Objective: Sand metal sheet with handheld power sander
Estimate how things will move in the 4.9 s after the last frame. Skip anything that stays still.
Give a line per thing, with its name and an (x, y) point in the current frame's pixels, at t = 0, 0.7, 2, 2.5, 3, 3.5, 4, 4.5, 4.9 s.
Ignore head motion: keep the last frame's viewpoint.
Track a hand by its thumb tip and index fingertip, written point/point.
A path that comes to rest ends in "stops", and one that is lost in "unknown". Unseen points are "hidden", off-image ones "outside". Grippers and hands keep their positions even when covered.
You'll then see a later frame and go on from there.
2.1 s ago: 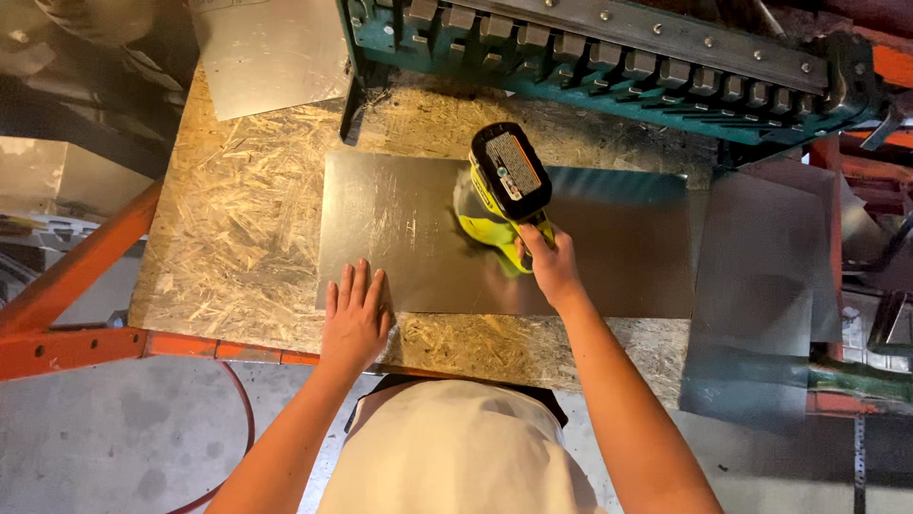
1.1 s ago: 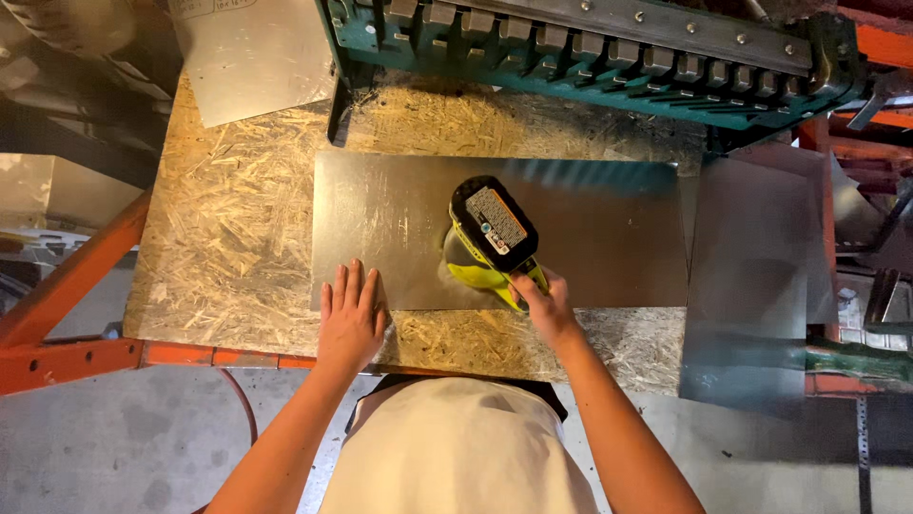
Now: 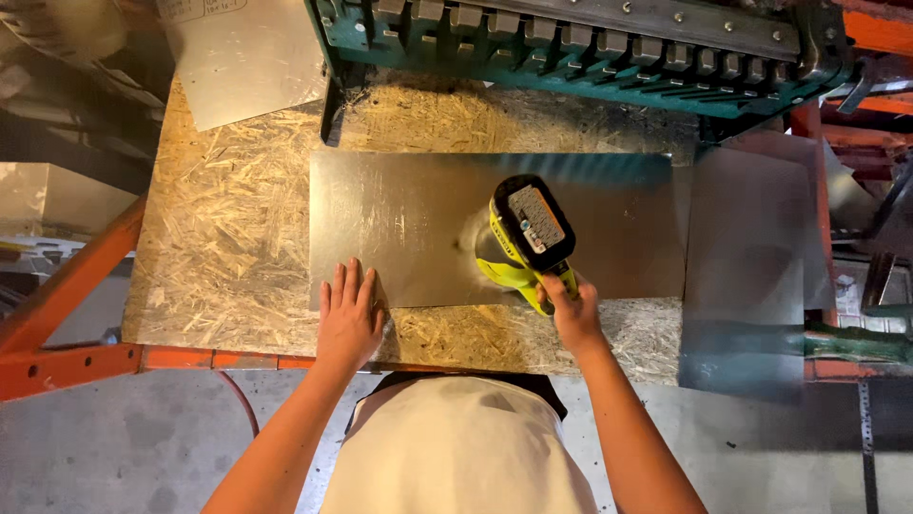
lime green cordless power sander with black battery: (525, 243) (513, 195) (578, 180) (591, 211) (593, 231) (628, 241) (675, 213) (673, 180) (686, 175)
left hand: (382, 311)/(372, 271) (381, 313)/(372, 271) (381, 311)/(372, 271) (375, 312)/(370, 272) (384, 304)/(370, 272) (400, 306)/(381, 268) stops
right hand: (547, 273)/(544, 291) (535, 218)/(533, 240) (591, 204)/(586, 220) (604, 236)/(602, 260) (611, 263)/(606, 285) (643, 275)/(636, 291) (684, 239)/(666, 259) (688, 205)/(677, 222) (700, 195)/(685, 223)

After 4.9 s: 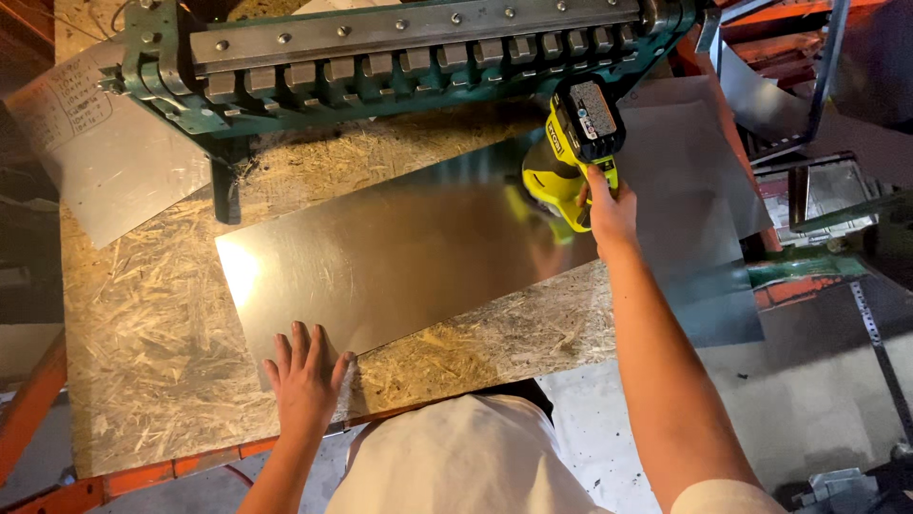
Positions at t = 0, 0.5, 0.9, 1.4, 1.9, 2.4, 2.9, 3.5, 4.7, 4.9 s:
lime green cordless power sander with black battery: (575, 153) (591, 194) (605, 219) (581, 213) (558, 170) (590, 161) (589, 197) (523, 241) (403, 235) (421, 223)
left hand: (348, 359)/(319, 328) (335, 366)/(311, 334) (346, 333)/(316, 306) (353, 335)/(319, 306) stops
right hand: (594, 169)/(589, 199) (611, 218)/(603, 234) (627, 247)/(616, 266) (604, 235)/(593, 260) (582, 188)/(571, 215) (604, 176)/(594, 201) (609, 220)/(598, 247) (544, 269)/(545, 288) (414, 261)/(427, 285) (434, 248)/(446, 272)

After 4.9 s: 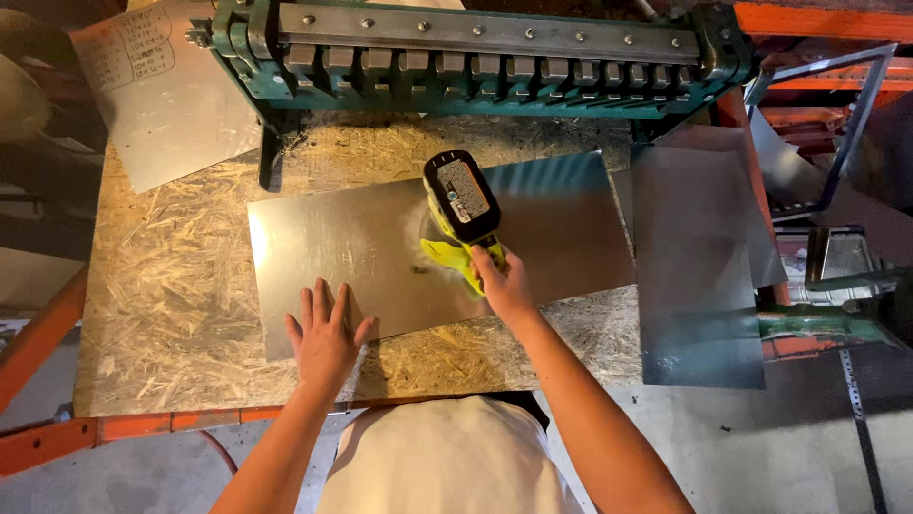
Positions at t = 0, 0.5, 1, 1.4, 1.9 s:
lime green cordless power sander with black battery: (458, 221) (459, 223) (454, 226) (455, 215) (368, 244)
left hand: (372, 322)/(345, 287) (372, 321)/(344, 287) (372, 321)/(344, 287) (371, 321)/(344, 287) (326, 306)/(336, 299)
right hand: (467, 247)/(474, 272) (480, 256)/(469, 269) (485, 265)/(475, 263) (456, 267)/(467, 261) (392, 306)/(399, 313)

